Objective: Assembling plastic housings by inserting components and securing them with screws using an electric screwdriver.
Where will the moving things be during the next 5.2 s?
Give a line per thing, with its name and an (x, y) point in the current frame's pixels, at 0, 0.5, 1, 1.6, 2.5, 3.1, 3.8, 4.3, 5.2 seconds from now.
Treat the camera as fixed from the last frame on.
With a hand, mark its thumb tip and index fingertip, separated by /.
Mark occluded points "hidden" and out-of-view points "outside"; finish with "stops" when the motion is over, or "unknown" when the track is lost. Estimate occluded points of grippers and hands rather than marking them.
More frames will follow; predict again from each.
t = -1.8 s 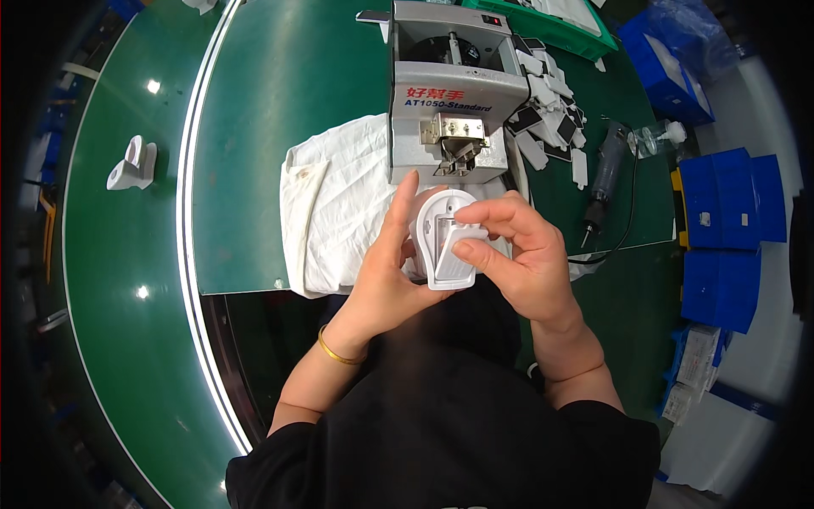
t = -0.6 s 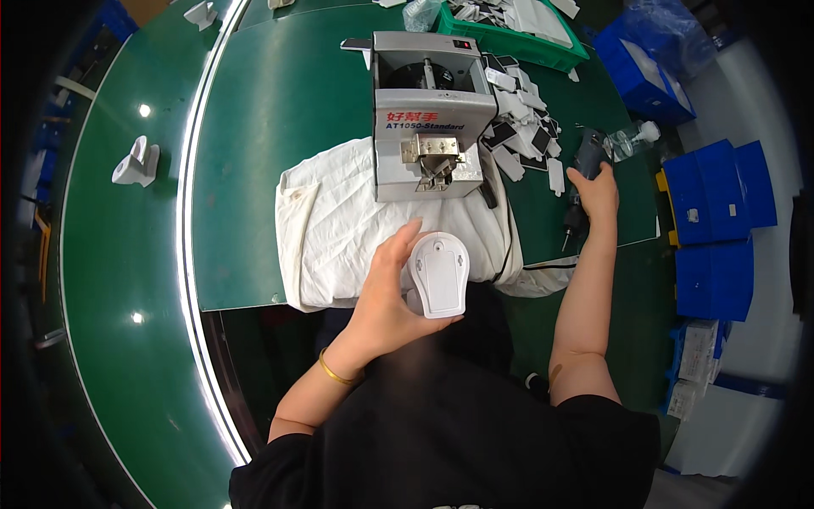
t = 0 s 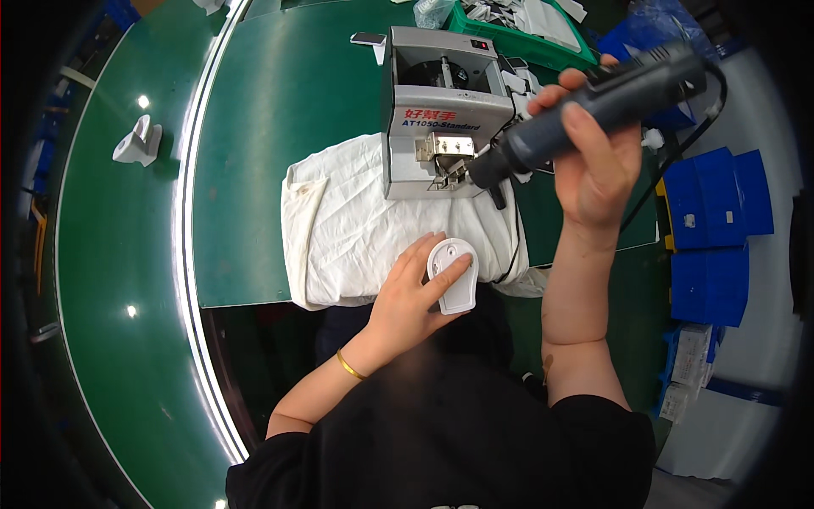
dark electric screwdriver: (591, 112) (549, 96) (480, 73) (519, 274) (486, 285) (636, 282) (632, 191) (608, 166) (620, 187)
white plastic housing: (452, 274) (452, 274) (453, 273) (455, 271) (455, 272) (458, 265) (102, 281) (120, 184) (120, 184)
white plastic housing: hidden hidden hidden hidden (217, 504) (217, 504) (217, 504) (217, 504) (262, 250)
left hand: (456, 306)/(471, 259) (453, 305)/(468, 258) (455, 307)/(470, 266) (450, 305)/(470, 266) (451, 305)/(469, 266) (447, 302)/(480, 286) (154, 251)/(139, 260) (176, 481)/(162, 476) (209, 239)/(199, 200)
right hand: (577, 118)/(596, 61) (521, 115)/(566, 41) (470, 83)/(507, 15) (499, 241)/(555, 166) (495, 236)/(543, 174) (613, 188)/(622, 142) (625, 149)/(623, 153) (576, 151)/(580, 148) (561, 145)/(575, 134)

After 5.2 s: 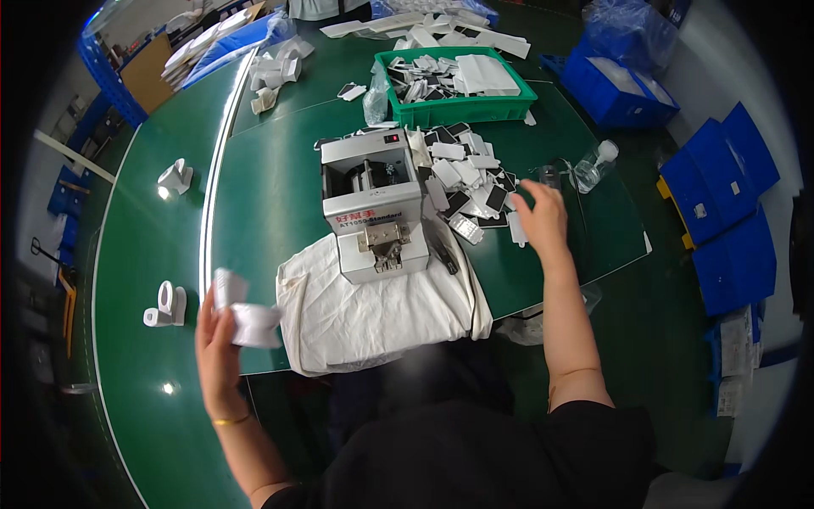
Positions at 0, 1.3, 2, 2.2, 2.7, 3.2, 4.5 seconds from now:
dark electric screwdriver: (551, 179) (551, 179) (551, 179) (551, 179) (551, 179) (551, 179) (406, 151)
white plastic housing: (244, 314) (374, 286) (399, 311) (405, 316) (404, 318) (412, 325) (438, 342)
white battery cover: (516, 228) (395, 306) (406, 307) (396, 328) (394, 333) (403, 337) (427, 354)
left hand: (226, 313)/(218, 285) (357, 328)/(330, 297) (409, 353)/(368, 277) (413, 356)/(374, 277) (401, 353)/(363, 279) (419, 368)/(370, 283) (426, 371)/(427, 324)
right hand: (514, 198)/(527, 183) (392, 323)/(389, 297) (408, 304)/(404, 268) (399, 321)/(395, 297) (395, 324)/(404, 252) (411, 307)/(416, 249) (363, 203)/(377, 131)

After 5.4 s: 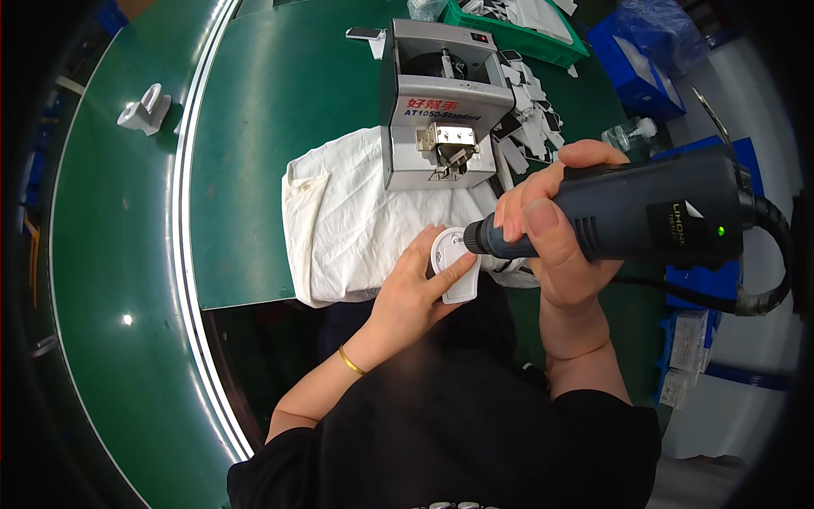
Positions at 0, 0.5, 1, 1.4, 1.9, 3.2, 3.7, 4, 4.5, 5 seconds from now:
dark electric screwdriver: (610, 214) (604, 221) (594, 213) (591, 206) (604, 150) hidden (580, 160) stops
white plastic housing: (454, 265) (454, 266) (454, 266) (455, 265) (444, 255) (127, 247) stops
white plastic housing: hidden hidden (224, 508) (224, 508) (224, 508) outside (382, 251) (474, 264) (435, 237) (420, 236)
white battery cover: (561, 169) (561, 169) (561, 169) (561, 169) (561, 169) (561, 169) (561, 169) (561, 169) (553, 155) (520, 202)
left hand: (450, 301)/(476, 256) (449, 301)/(475, 256) (451, 301)/(476, 255) (450, 300)/(476, 256) (442, 293)/(468, 279) (199, 479)/(189, 490) (311, 263)/(348, 224) (480, 311)/(472, 212) (465, 287)/(423, 186) (450, 275)/(395, 183)
right hand: (520, 206)/(556, 150) (517, 215)/(555, 155) (506, 207)/(541, 154) (486, 217)/(516, 162) (585, 137)/(594, 133) (411, 209)/(390, 186) (393, 341)/(414, 284) (493, 257)/(479, 209) (536, 147)/(543, 144) (519, 187)/(519, 175)

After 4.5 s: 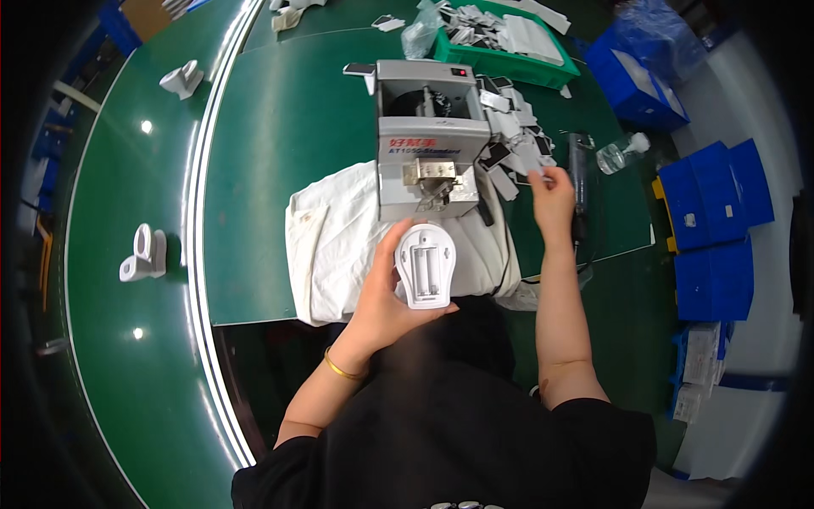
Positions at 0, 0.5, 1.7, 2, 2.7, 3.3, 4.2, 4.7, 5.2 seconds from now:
dark electric screwdriver: (579, 181) (579, 181) (579, 181) (579, 181) (579, 181) (579, 181) (576, 183) (547, 107) (504, 101)
white plastic housing: (425, 265) (407, 261) (413, 265) (417, 263) (442, 266) (445, 268) (435, 285) (429, 286) (424, 292)
white battery cover: (547, 179) (496, 235) (420, 275) (424, 287) (443, 279) (446, 278) (434, 303) (436, 305) (437, 311)
left hand: (451, 311)/(410, 220) (436, 301)/(382, 219) (444, 306)/(405, 223) (429, 289)/(395, 215) (455, 315)/(416, 228) (453, 315)/(409, 227) (427, 326)/(446, 277) (440, 325)/(449, 281) (437, 328)/(452, 291)
right hand: (530, 172)/(538, 168) (498, 220)/(498, 208) (435, 267)/(428, 238) (432, 278)/(445, 202) (465, 293)/(468, 197) (459, 292)/(469, 208) (565, 187)/(568, 182) (511, 123)/(528, 62) (443, 127)/(478, 57)

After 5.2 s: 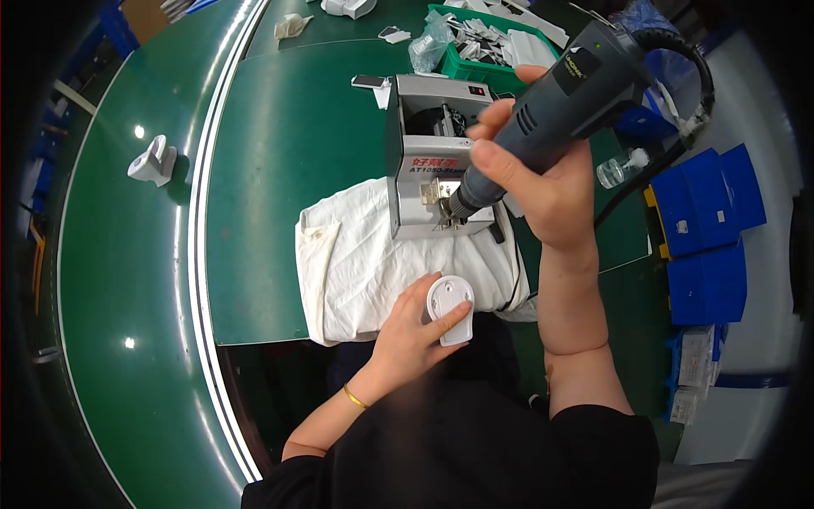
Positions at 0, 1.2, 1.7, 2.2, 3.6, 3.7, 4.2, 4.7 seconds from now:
dark electric screwdriver: (549, 121) (572, 297) (563, 292) (608, 203) (597, 206) stops
white plastic housing: (450, 309) (440, 314) (440, 316) (446, 321) (151, 353) stops
white plastic housing: hidden outside outside outside outside outside (409, 294) (452, 283)
white battery cover: (455, 326) (455, 315) (454, 315) (454, 307) hidden hidden hidden hidden
left hand: (454, 343)/(472, 306) (454, 341)/(471, 311) (455, 341)/(472, 310) (453, 336)/(472, 307) (198, 497)/(199, 502) (198, 493)/(201, 497) (364, 292)/(408, 274) (475, 342)/(444, 246)
right hand: (484, 143)/(518, 73) (494, 288)/(529, 242) (489, 280)/(520, 232) (588, 179)/(596, 154) (538, 192)/(545, 167) (527, 198)/(533, 175) (431, 350)/(445, 279) (489, 273)/(466, 243)

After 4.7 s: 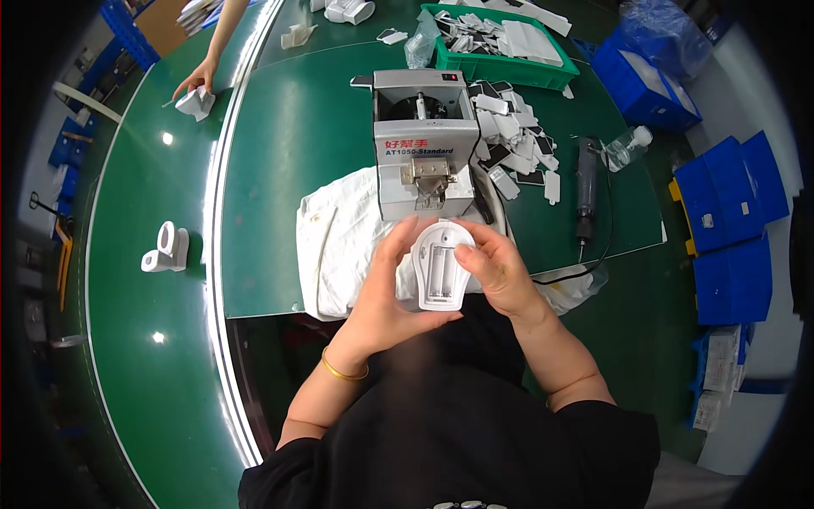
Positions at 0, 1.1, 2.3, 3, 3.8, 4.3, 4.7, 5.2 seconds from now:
dark electric screwdriver: (586, 187) (586, 187) (586, 187) (581, 188) (444, 94) (439, 88) (495, 205) (498, 217)
white plastic housing: (441, 265) (441, 268) (432, 267) (442, 278) (459, 288) stops
white battery cover: (552, 187) (449, 272) (428, 285) (438, 284) (456, 301) stops
left hand: (453, 316)/(412, 218) (453, 312)/(399, 215) (421, 278)/(384, 216) (456, 321)/(403, 227) (460, 320)/(462, 274) stops
right hand: (461, 246)/(445, 222) (456, 261)/(455, 238) (429, 267)/(442, 204) (573, 188)/(582, 180) (458, 135)/(484, 50) (424, 113)/(451, 58) (477, 221)/(515, 147) (466, 231)/(504, 183)

